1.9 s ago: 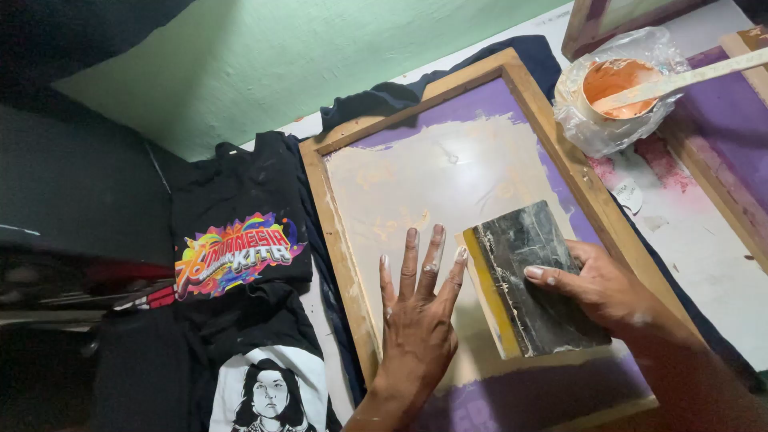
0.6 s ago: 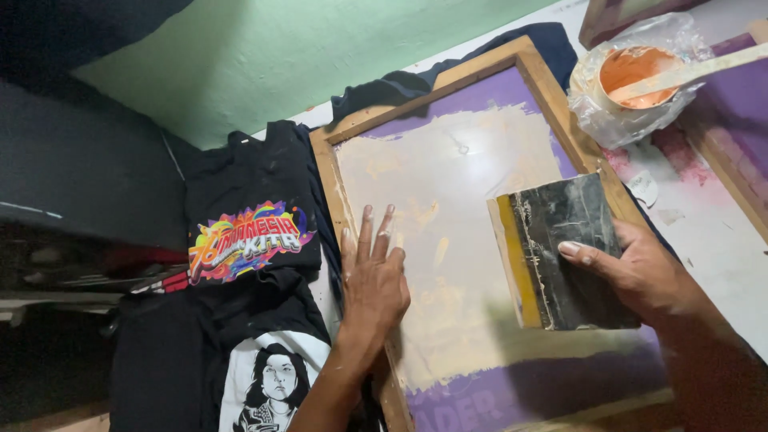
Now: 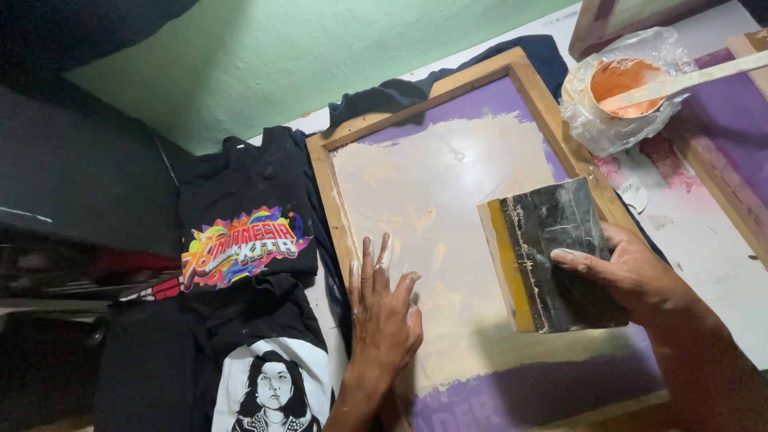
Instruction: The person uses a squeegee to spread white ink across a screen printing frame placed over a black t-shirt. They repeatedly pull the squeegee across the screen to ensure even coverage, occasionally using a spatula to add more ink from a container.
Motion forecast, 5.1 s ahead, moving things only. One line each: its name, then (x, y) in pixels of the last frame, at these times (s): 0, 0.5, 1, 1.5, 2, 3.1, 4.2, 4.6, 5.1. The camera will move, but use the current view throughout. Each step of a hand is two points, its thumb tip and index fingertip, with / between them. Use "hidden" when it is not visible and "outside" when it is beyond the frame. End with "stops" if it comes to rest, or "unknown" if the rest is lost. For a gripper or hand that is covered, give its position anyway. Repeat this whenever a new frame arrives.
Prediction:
squeegee with yellow blade: (552, 258) (562, 297) (568, 284) (484, 184) (469, 252) (398, 171) (488, 183) (435, 152) (413, 200)
left hand: (408, 314)/(420, 279) (415, 315)/(427, 280) (409, 316)/(418, 281) (396, 300)/(393, 267) (373, 283)/(350, 252) (337, 228)/(321, 180) (387, 213)/(381, 194) (381, 212)/(374, 180) (350, 252)/(351, 248)
right hand: (559, 252)/(552, 243) (600, 289)/(561, 284) (619, 271)/(557, 271) (475, 193)/(481, 181) (465, 247)/(461, 256) (390, 180)/(369, 172) (481, 195)/(487, 183) (431, 169)/(426, 149) (403, 208)/(395, 205)

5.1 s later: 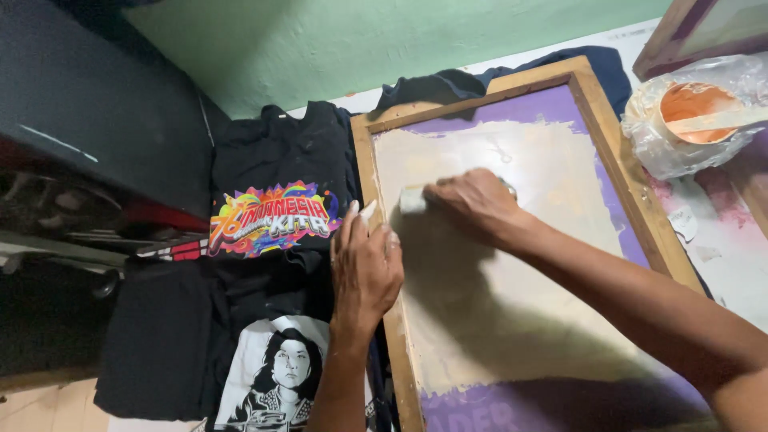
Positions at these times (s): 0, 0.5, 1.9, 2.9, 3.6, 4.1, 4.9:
squeegee with yellow blade: (457, 196) (543, 298) (591, 259) (538, 318) (484, 257) (504, 158) (564, 315)
left hand: (392, 238)/(391, 235) (461, 176)/(454, 146) (393, 182)/(391, 164) (397, 222)/(404, 197) (416, 314)/(417, 284) (406, 207)/(401, 174) (414, 247)/(416, 210)
right hand: (446, 202)/(437, 198) (534, 314)/(518, 286) (597, 284)/(588, 258) (523, 333)/(500, 318) (484, 272)/(452, 256) (480, 162)/(475, 157) (550, 331)/(524, 312)

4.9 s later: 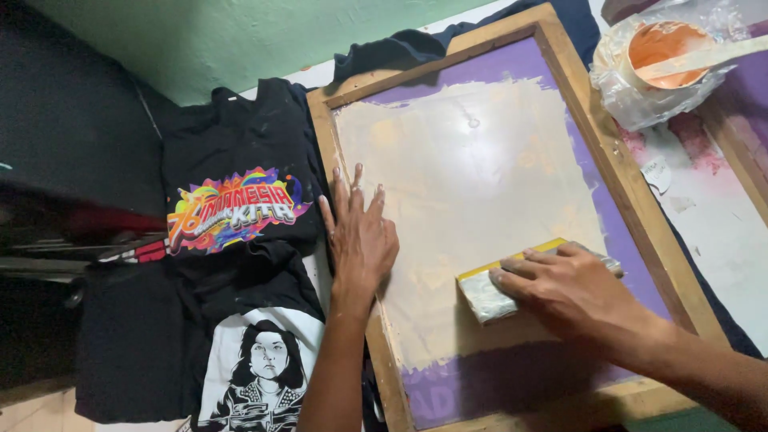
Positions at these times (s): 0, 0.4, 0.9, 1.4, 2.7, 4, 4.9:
squeegee with yellow blade: (536, 278) (472, 138) (500, 267) (481, 139) (435, 225) (567, 241) (567, 212)
left hand: (383, 224)/(382, 186) (407, 290)/(401, 252) (385, 249)/(376, 217) (375, 222)/(370, 194) (371, 285)/(347, 239) (435, 255)/(427, 220) (436, 270)/(437, 233)
right hand: (524, 296)/(497, 280) (458, 133)/(440, 135) (489, 283)/(466, 263) (461, 143)/(450, 126) (414, 236)/(408, 221) (537, 247)/(542, 249) (540, 218)/(540, 207)

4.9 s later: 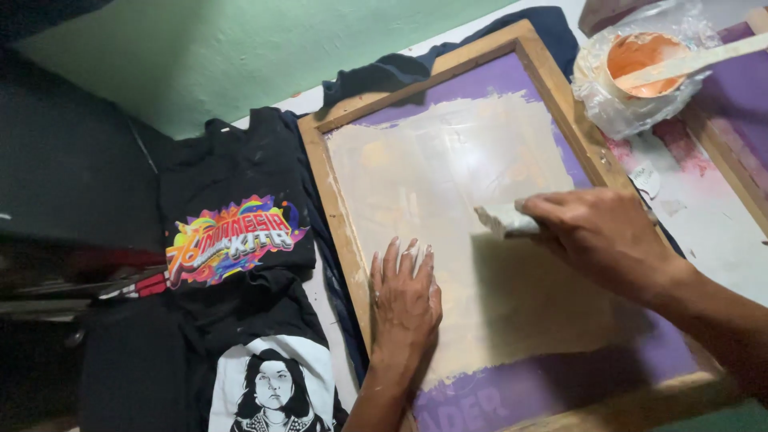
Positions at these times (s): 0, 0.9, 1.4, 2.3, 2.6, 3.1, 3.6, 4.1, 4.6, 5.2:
squeegee with yellow blade: (554, 221) (523, 142) (512, 149) (498, 134) (510, 207) (499, 133) (523, 262) (459, 125) (468, 276) (469, 260)
left hand: (432, 285)/(430, 248) (440, 281)/(426, 250) (436, 262)/(413, 229) (426, 255)/(403, 219) (425, 232)/(404, 201) (422, 230)/(400, 202) (412, 233)/(392, 204) (394, 235)/(368, 199) (322, 272)/(312, 205) (445, 300)/(449, 251)
right hand: (529, 228)/(528, 217) (489, 138)/(510, 140) (490, 154)/(479, 147) (477, 137)/(468, 131) (498, 210)/(474, 208) (461, 135)/(463, 134) (506, 270)/(483, 268) (434, 134)/(424, 110) (450, 287)/(440, 279) (507, 259)/(509, 250)

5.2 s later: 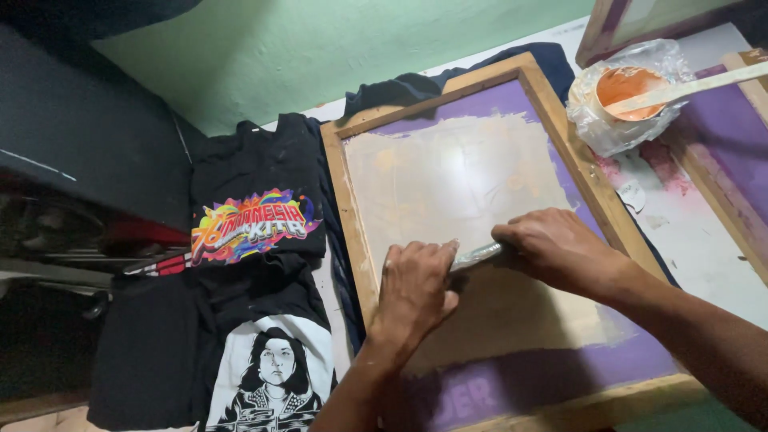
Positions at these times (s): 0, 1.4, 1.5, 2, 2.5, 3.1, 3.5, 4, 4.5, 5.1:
squeegee with yellow blade: (473, 258) (425, 184) (419, 151) (450, 263) (461, 143) (509, 257) (503, 180) (505, 190) (531, 303) (441, 158)
left hand: (448, 293)/(455, 249) (401, 207)/(412, 162) (394, 171)/(404, 149) (422, 288)/(429, 265) (432, 153)/(440, 146) (481, 267)/(485, 262) (468, 185)/(479, 185) (479, 198)/(482, 197) (495, 308)/(498, 304) (416, 175)/(421, 165)
right hand: (508, 259)/(510, 251) (451, 187)/(454, 180) (447, 153)/(447, 148) (485, 275)/(470, 264) (489, 146)/(483, 140) (535, 266)/(526, 253) (534, 195)/(528, 183) (538, 193)/(522, 183) (571, 323)/(563, 313) (464, 151)/(461, 153)

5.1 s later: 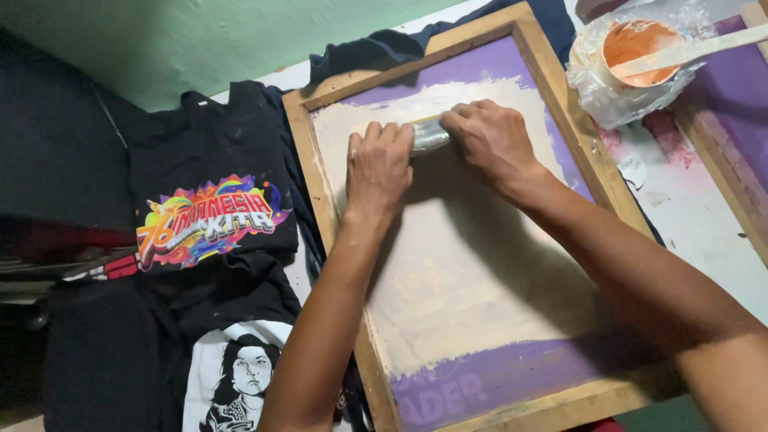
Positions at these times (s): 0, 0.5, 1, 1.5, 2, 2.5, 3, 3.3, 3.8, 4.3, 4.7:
squeegee with yellow blade: (428, 136) (491, 287) (373, 132) (431, 261) (377, 171) (378, 206) (436, 335) (384, 170) (403, 211) (456, 306) (411, 114)
left hand: (401, 155)/(406, 145) (462, 301)/(468, 288) (347, 157)/(354, 139) (402, 290)/(410, 262) (347, 196)/(355, 175) (354, 239)/(359, 216) (410, 366)/(411, 336) (351, 195)/(361, 177) (379, 240)/(386, 214) (428, 322)/(427, 310) (382, 138)/(387, 123)
right hand: (455, 127)/(452, 129) (517, 298)/(508, 279) (399, 127)/(402, 127) (470, 269)/(457, 257) (407, 171)/(416, 168) (417, 207)/(410, 201) (452, 349)/(476, 332) (416, 174)/(415, 166) (439, 213)/(436, 207) (497, 312)/(494, 303) (442, 107)/(435, 113)

